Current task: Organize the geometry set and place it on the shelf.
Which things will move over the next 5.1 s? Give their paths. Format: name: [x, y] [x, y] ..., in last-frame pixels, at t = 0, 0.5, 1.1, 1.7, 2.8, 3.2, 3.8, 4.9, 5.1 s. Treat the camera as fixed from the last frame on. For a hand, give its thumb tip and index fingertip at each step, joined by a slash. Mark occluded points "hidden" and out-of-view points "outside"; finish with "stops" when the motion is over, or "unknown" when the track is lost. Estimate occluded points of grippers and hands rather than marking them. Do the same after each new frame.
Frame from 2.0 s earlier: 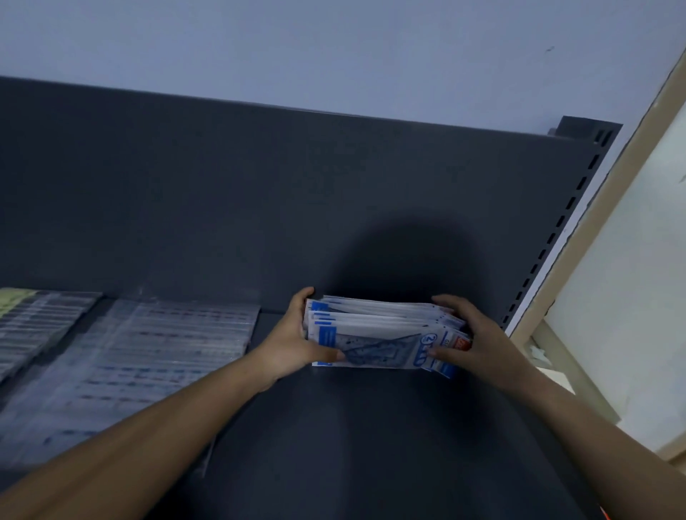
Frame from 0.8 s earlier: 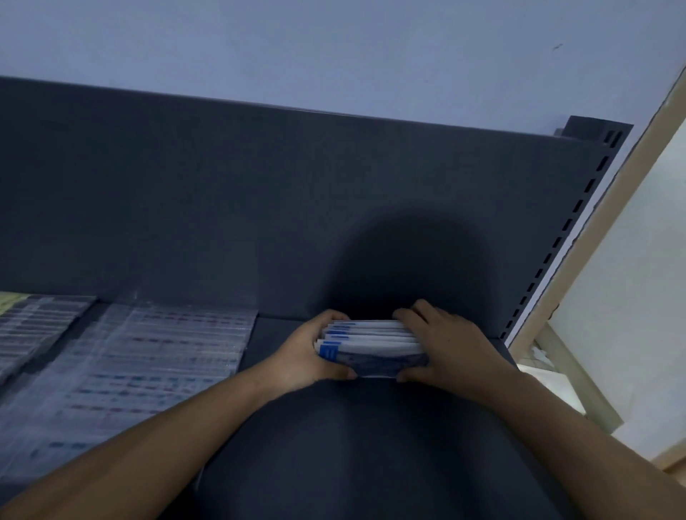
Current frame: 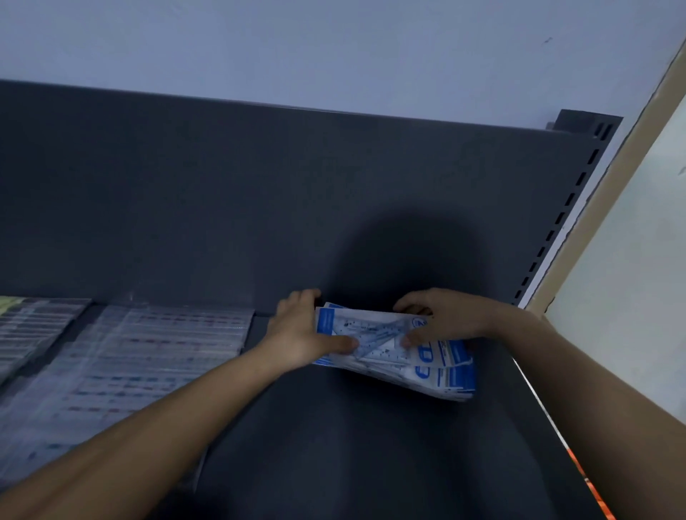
stack of blue-and-white geometry set packets: [390, 352] [379, 355] [375, 349] [380, 360] [375, 396] [377, 402] [382, 410] [382, 416] [385, 418]
left hand: [358, 340]/[328, 295] [354, 378]/[371, 327] [362, 354]/[366, 321] [355, 380]/[372, 325] [369, 353]/[355, 321] [368, 356]/[355, 327] [362, 359]/[358, 321] [369, 394]/[361, 340] [374, 401]/[359, 341]
right hand: [397, 344]/[388, 310] [392, 389]/[375, 314] [386, 367]/[366, 312] [369, 413]/[372, 326] [376, 352]/[388, 321] [372, 361]/[385, 325] [379, 370]/[385, 319] [379, 440]/[378, 353] [386, 438]/[385, 353]

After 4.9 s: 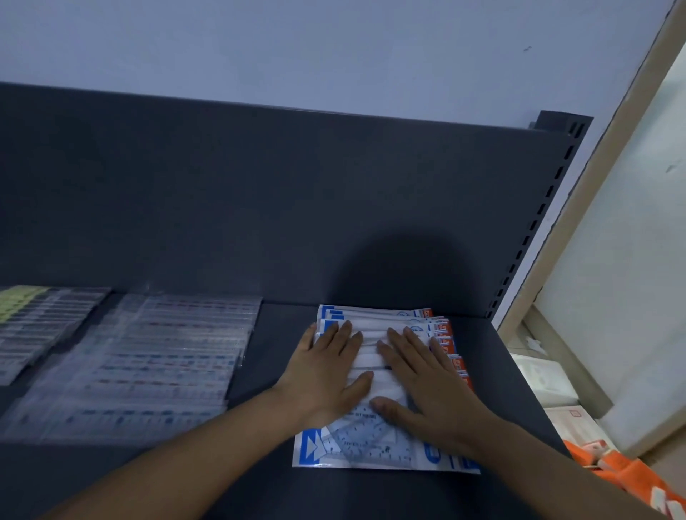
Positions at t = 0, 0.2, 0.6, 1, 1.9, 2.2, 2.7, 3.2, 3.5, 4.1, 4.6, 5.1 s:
stack of blue-and-white geometry set packets: [382, 386] [384, 388] [380, 399] [384, 397] [390, 402] [390, 403] [391, 400] [391, 402] [387, 405] [390, 413] stops
left hand: [370, 367]/[361, 322] [374, 374]/[360, 322] [368, 382]/[363, 326] [374, 416]/[360, 333] [370, 345]/[356, 313] [375, 348]/[354, 311] [374, 347]/[343, 304] [329, 317]/[328, 293] [328, 329]/[334, 305] [339, 352]/[348, 328] [353, 359]/[339, 319] [355, 361]/[347, 323]
right hand: [379, 401]/[377, 331] [385, 399]/[384, 331] [374, 462]/[366, 358] [398, 424]/[394, 342] [403, 350]/[405, 310] [393, 350]/[395, 311] [374, 339]/[394, 307] [394, 345]/[398, 300] [400, 376]/[394, 329] [413, 365]/[428, 326] [400, 364]/[408, 327] [394, 364]/[400, 323]

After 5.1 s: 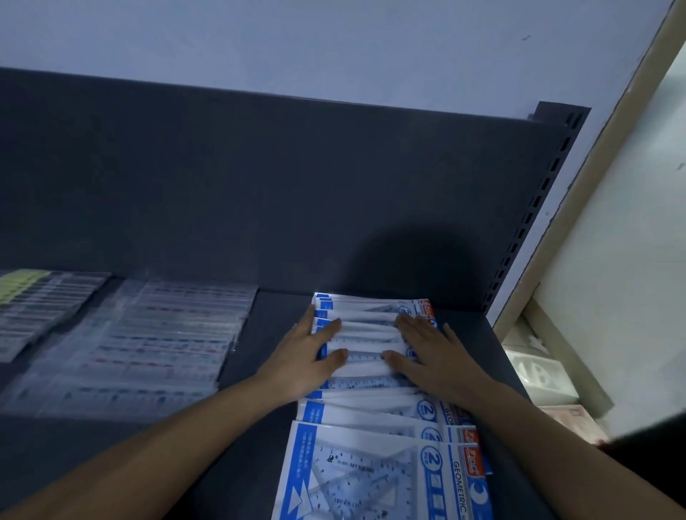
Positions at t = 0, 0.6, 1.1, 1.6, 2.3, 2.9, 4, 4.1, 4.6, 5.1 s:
left hand: [346, 348]/[339, 312] [353, 348]/[337, 299] [359, 336]/[339, 299] [327, 287]/[340, 291] [327, 318]/[324, 289] [315, 369]/[302, 376] [310, 390]/[299, 399] [308, 385]/[299, 393] [306, 447]/[275, 440] [314, 397]/[279, 427]
right hand: [383, 352]/[393, 314] [369, 343]/[377, 304] [364, 326]/[380, 305] [381, 307]/[390, 296] [428, 327]/[423, 306] [414, 363]/[425, 362] [431, 378]/[437, 391] [428, 376]/[433, 384] [392, 447]/[393, 408] [392, 419]/[385, 396]

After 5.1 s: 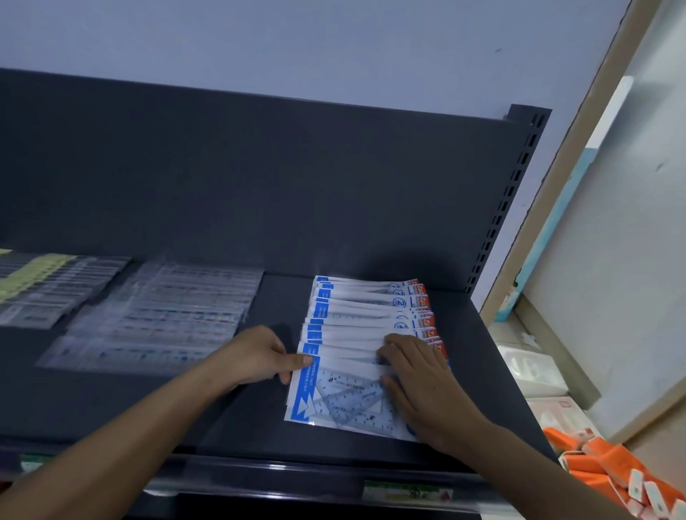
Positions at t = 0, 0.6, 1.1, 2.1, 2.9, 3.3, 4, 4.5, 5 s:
left hand: [316, 356]/[287, 379] [347, 327]/[333, 304] [337, 299]/[324, 280] [323, 286]/[326, 279] [339, 367]/[313, 361] [332, 354]/[316, 347] [328, 316]/[333, 307] [321, 279]/[327, 288] [319, 287]/[331, 304]
right hand: [383, 371]/[377, 356] [361, 326]/[380, 295] [368, 301]/[394, 293] [382, 317]/[380, 281] [365, 392]/[356, 332] [362, 388]/[362, 328] [401, 318]/[412, 302] [410, 296]/[402, 294] [408, 297]/[406, 293]

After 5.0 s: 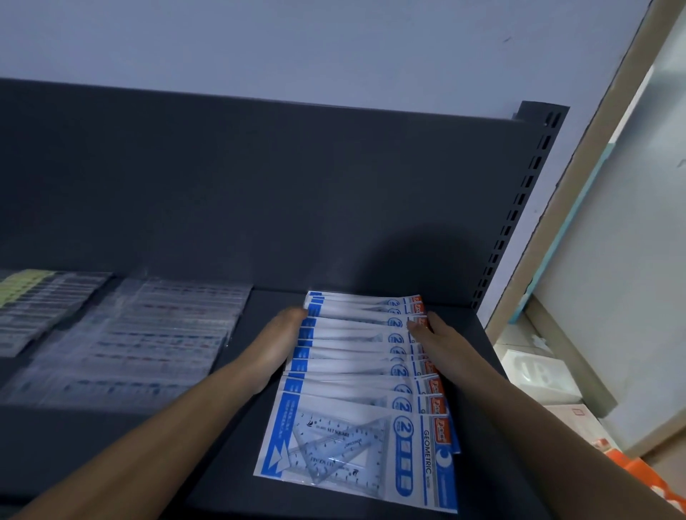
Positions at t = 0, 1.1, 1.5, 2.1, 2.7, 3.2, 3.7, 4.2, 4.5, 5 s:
left hand: [307, 308]/[321, 326] [305, 417]/[287, 409] [302, 416]/[290, 397] [299, 414]/[283, 411] [289, 379]/[286, 378] [289, 374]/[290, 371] [295, 367]/[295, 367] [300, 372]/[298, 369] [298, 380]/[295, 376] [296, 370]/[296, 370]
right hand: [406, 319]/[404, 312] [419, 421]/[440, 433] [421, 405]/[440, 433] [430, 384]/[440, 410] [429, 378]/[434, 391] [423, 367]/[437, 392] [427, 363]/[431, 383] [430, 381]/[426, 375] [421, 378]/[426, 394] [423, 376]/[428, 385]

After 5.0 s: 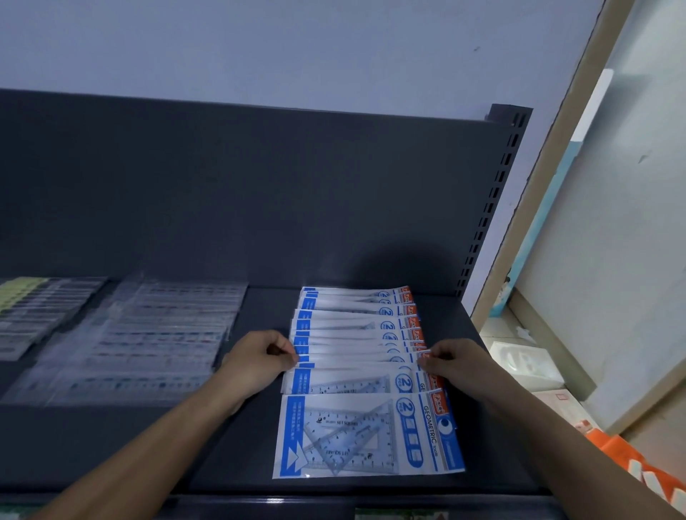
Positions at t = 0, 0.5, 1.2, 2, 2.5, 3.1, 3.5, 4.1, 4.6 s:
left hand: [296, 359]/[297, 358] [315, 359]/[290, 378] [319, 392]/[277, 419] [292, 348]/[274, 362] [311, 311]/[310, 299] [310, 307]/[313, 314] [310, 307]/[311, 315] [312, 311]/[311, 308] [309, 299]/[314, 305]
right hand: [415, 357]/[420, 365] [420, 364]/[431, 381] [418, 390]/[459, 418] [416, 367]/[446, 393] [398, 308]/[400, 314] [404, 316]/[401, 320] [404, 315]/[401, 319] [406, 315]/[403, 319] [408, 307]/[404, 316]

